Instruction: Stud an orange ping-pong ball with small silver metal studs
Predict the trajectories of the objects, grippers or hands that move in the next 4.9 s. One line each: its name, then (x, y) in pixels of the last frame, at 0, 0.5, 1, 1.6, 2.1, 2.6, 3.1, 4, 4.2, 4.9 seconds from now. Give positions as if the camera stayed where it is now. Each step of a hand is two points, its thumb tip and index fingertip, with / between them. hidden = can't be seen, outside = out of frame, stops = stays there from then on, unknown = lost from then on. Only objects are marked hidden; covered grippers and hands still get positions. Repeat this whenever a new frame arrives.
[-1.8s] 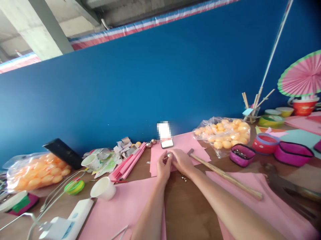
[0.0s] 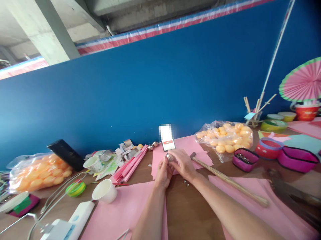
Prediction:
shiny silver ball: (169, 157) (170, 157) (170, 158) (171, 158) (171, 161) (170, 161) (171, 162) (171, 162) (169, 162) (171, 147)
right hand: (172, 161)/(168, 152) (173, 161)/(168, 151) (172, 160)/(168, 152) (171, 161)/(168, 152) (170, 164)/(168, 157) (168, 167)/(167, 155) (170, 164)/(166, 155) (169, 165)/(166, 158) (170, 166)/(165, 157) (175, 145)/(168, 144)

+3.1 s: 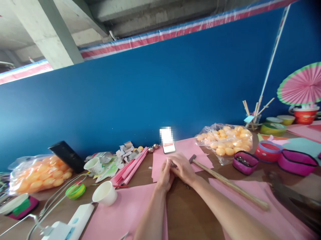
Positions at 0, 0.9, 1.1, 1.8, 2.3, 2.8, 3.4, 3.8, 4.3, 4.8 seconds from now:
shiny silver ball: (172, 164) (172, 164) (170, 164) (171, 149) (154, 153) stops
left hand: (169, 160)/(175, 159) (169, 160)/(174, 159) (165, 159)/(174, 162) (162, 159)/(173, 157) (162, 158)/(167, 154) (160, 159)/(170, 159) stops
right hand: (170, 166)/(166, 158) (170, 167)/(167, 161) (170, 168)/(165, 159) (176, 147)/(168, 146) (153, 156)/(152, 145) (157, 151)/(155, 149) (157, 142)/(155, 143) (154, 148)/(154, 150) (152, 151)/(152, 150) (158, 146)/(157, 148)

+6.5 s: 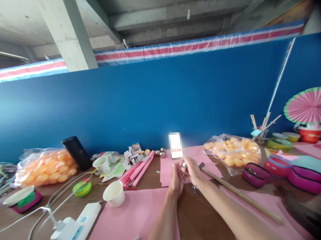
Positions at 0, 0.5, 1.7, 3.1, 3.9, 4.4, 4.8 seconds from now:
shiny silver ball: (184, 165) (177, 162) (170, 170) (173, 165) (183, 165) (184, 165) (181, 159)
left hand: (174, 163)/(184, 163) (175, 163)/(176, 156) (166, 163)/(174, 166) (164, 164)/(175, 160) (162, 164)/(172, 161) stops
right hand: (183, 158)/(180, 164) (181, 160)/(178, 154) (175, 175)/(170, 163) (177, 170)/(173, 161) (184, 157)/(183, 163) (183, 158)/(183, 162) (185, 156)/(182, 154)

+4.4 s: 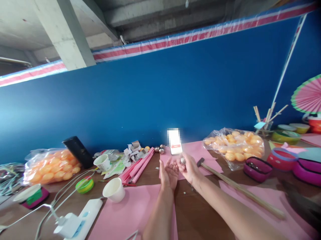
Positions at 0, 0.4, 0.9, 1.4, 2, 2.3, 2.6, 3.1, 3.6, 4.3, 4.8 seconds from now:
shiny silver ball: (183, 161) (179, 156) (175, 151) (166, 141) (162, 146) (162, 146) (162, 147) (162, 147) (162, 147) (162, 147) hidden
left hand: (162, 160)/(171, 157) (161, 160)/(171, 157) (161, 161)/(170, 158) (161, 161)/(170, 158) (162, 161)/(170, 159) (161, 161)/(170, 159) (161, 160)/(171, 158) (163, 160)/(172, 158) (165, 159)/(174, 157) (166, 159)/(174, 158) (172, 160)/(174, 159)
right hand: (181, 154)/(181, 158) (183, 152)/(180, 150) (178, 149)/(175, 148) (167, 141)/(166, 140) (164, 146)/(162, 146) (164, 148)/(163, 150) (166, 143)/(164, 145) (204, 167)/(199, 166) (290, 233)/(274, 223) (198, 171)/(193, 169) (162, 152)/(161, 152)

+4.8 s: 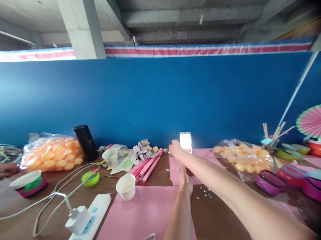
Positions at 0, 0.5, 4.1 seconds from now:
left hand: (186, 162)/(189, 162) (186, 160)/(189, 159) (174, 136)/(186, 132)
right hand: (173, 154)/(172, 153) (175, 159)/(170, 151) outside

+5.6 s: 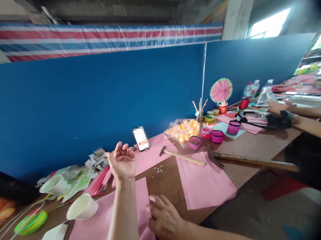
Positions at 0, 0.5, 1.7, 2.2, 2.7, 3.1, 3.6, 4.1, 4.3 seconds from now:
left hand: (107, 152)/(121, 143) (149, 184)/(150, 178) unknown
right hand: (150, 228)/(153, 223) (158, 231)/(155, 225) (203, 193)/(194, 178) (220, 170)/(213, 161) (232, 160)/(225, 153) (232, 156)/(224, 152) (232, 157)/(225, 154) (231, 155)/(223, 151) (232, 155)/(224, 149)

